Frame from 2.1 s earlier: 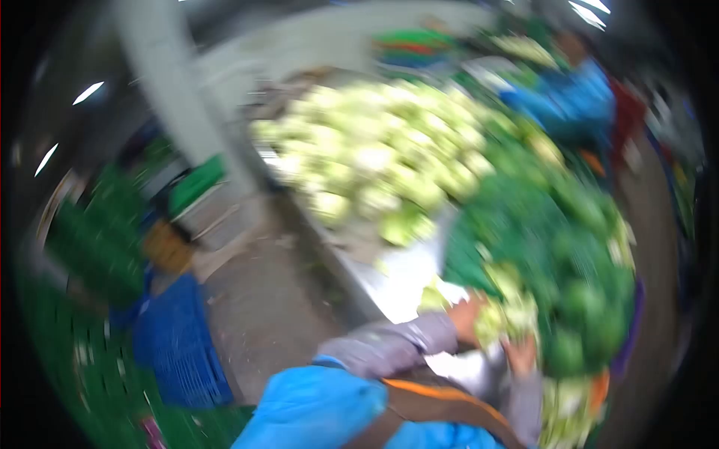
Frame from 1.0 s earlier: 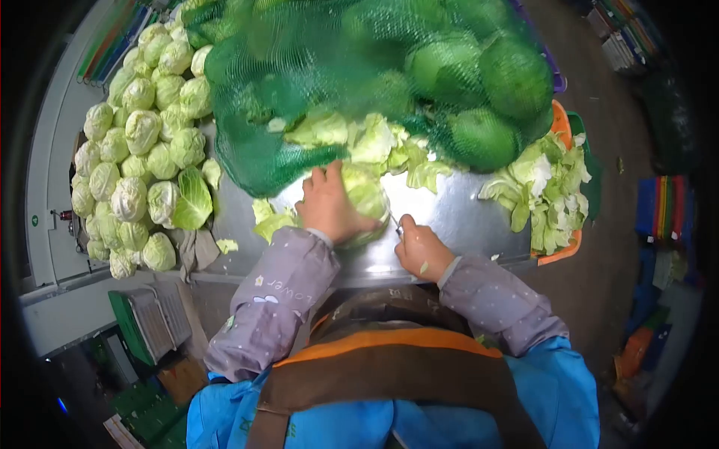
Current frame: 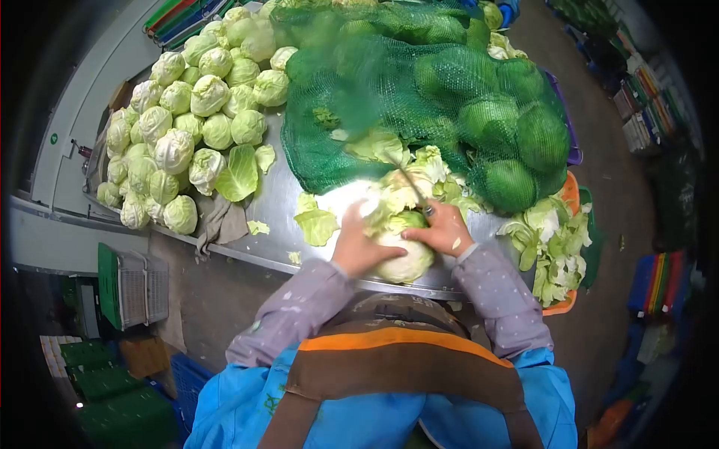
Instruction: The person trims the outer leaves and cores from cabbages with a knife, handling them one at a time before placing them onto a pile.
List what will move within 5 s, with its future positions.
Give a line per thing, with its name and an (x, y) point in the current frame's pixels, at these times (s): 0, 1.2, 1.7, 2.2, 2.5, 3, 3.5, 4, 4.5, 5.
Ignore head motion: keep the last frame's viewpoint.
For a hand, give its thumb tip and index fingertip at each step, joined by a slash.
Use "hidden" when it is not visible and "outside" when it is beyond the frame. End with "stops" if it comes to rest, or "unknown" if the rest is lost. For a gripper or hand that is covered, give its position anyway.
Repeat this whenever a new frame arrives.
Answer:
pale green cabbage: (401, 250) (408, 234) (408, 234) (406, 238) (415, 230) (432, 229) (430, 232) (430, 229) (434, 229) (424, 223)
trimming knife: (413, 189) (446, 197) (443, 198) (442, 215) (451, 194) (452, 208) (454, 226) (448, 215) stops
left hand: (396, 247)/(362, 195) (417, 236)/(381, 209) (405, 189)/(389, 187) (416, 219)/(387, 172) (426, 242)/(401, 195) (447, 242)/(414, 200) (444, 248)/(414, 195) (442, 244)/(411, 193) (443, 243)/(411, 200) (421, 217)/(417, 159)
right hand: (407, 230)/(415, 201) (439, 208)/(450, 203) (418, 231)/(436, 203) (425, 232)/(438, 212) (436, 213)/(436, 210) (453, 212)/(455, 211) (470, 249)/(480, 227) (458, 234)/(464, 218) (475, 206)/(471, 211) (457, 228)/(454, 211)

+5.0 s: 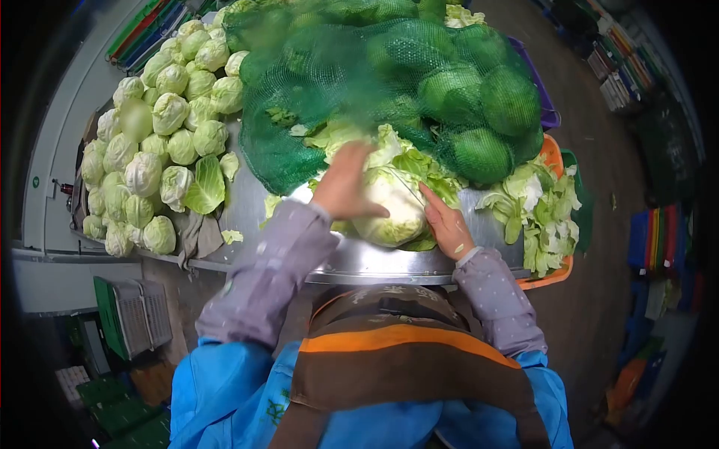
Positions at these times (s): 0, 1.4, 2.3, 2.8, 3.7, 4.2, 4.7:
pale green cabbage: (389, 208) (398, 226) (396, 224) (393, 222) (391, 218) (403, 211) (377, 235)
trimming knife: (417, 194) (418, 189) (427, 180) (407, 218) (455, 194) (428, 168) (430, 172)
left hand: (385, 202)/(371, 141) (407, 246)/(367, 189) (400, 234)/(380, 167) (409, 243)/(368, 189) (402, 227)/(370, 191) (418, 227)/(376, 180) (380, 256)/(345, 220)
right hand: (426, 208)/(422, 191) (420, 198)/(424, 191) (411, 215)/(410, 186) (424, 238)/(436, 207) (448, 213)/(466, 185) (429, 184)/(438, 163) (416, 191)/(435, 181)

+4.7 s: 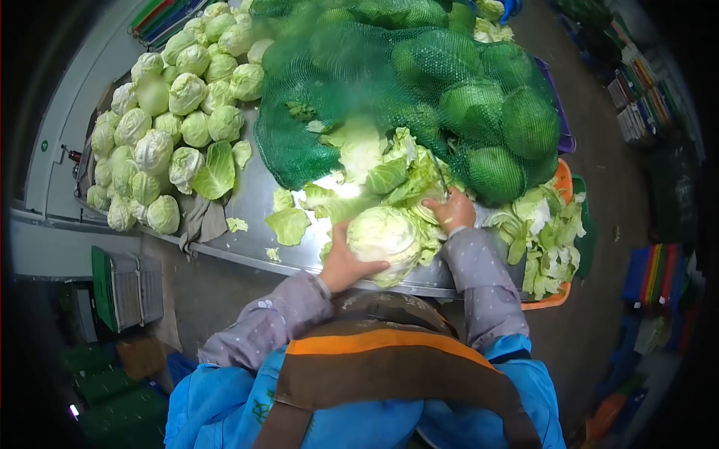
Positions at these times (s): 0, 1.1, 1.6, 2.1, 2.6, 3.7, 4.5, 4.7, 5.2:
pale green cabbage: (383, 241) (430, 228) (429, 227) (416, 229) (414, 242) (421, 230) (393, 231) (405, 233) (361, 217)
trimming knife: (443, 184) (437, 224) (462, 229) (485, 206) (428, 177) (490, 225) (459, 188) (425, 177) (409, 196)
left hand: (384, 263)/(353, 223) (427, 263)/(411, 196) (433, 258)/(410, 197) (419, 263)/(399, 199) (411, 274)/(401, 211) (432, 257)/(411, 202) (387, 263)/(380, 195) (412, 263)/(393, 195) (355, 195)/(352, 185)
right hand: (427, 202)/(446, 194) (444, 249)/(461, 232) (451, 228)/(463, 222) (459, 226)/(485, 198) (427, 198)/(445, 195) (488, 246)/(483, 235) (446, 214)/(458, 193) (417, 200)/(415, 197) (408, 205)/(402, 211)

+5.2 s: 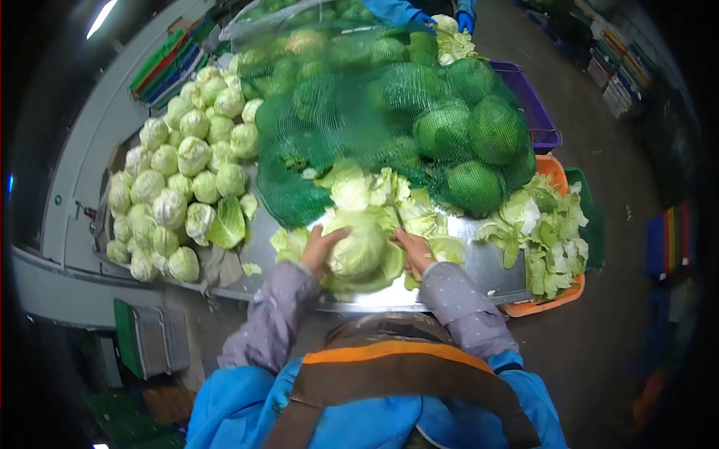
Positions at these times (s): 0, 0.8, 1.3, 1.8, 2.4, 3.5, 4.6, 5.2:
pale green cabbage: (355, 247) (386, 230) (386, 228) (383, 240) (363, 256) (360, 250) (366, 239) (348, 238)
trimming knife: (399, 222) (422, 187) (397, 187) (370, 188) (393, 221) (360, 208) (383, 219) (380, 216)
left hand: (345, 228)/(344, 221) (396, 249)/(361, 202) (393, 251)/(360, 205) (390, 263)/(363, 205) (373, 273)/(355, 223) (360, 273)/(346, 216) (382, 258)/(343, 223) (343, 251)/(330, 216)
right hand: (398, 231)/(395, 237) (405, 204)/(414, 197) (411, 215)/(415, 199) (383, 209)/(394, 200) (375, 228)/(378, 209) (365, 250)/(359, 216) (391, 241)/(401, 209) (393, 240)/(395, 223)

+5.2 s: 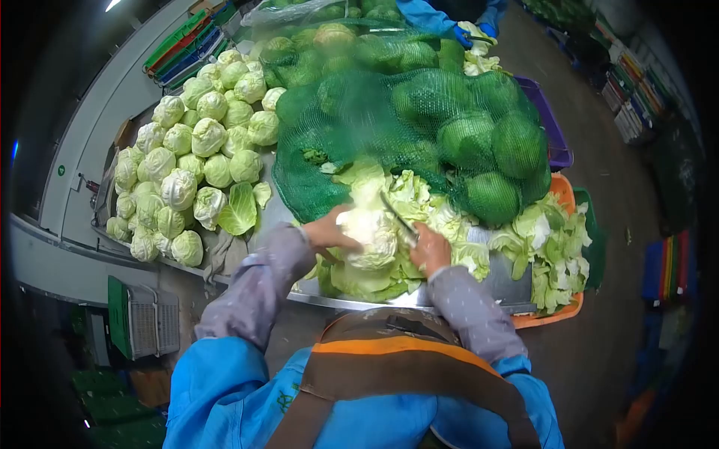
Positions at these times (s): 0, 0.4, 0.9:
pale green cabbage: (367, 237) (370, 248) (327, 252)
trimming knife: (399, 218) (399, 201) hidden
left hand: (364, 249)/(349, 212) (380, 268)/(351, 215) (326, 256)/(311, 233)
right hand: (410, 243)/(413, 225) (413, 224)/(419, 219) (362, 240)/(366, 230)

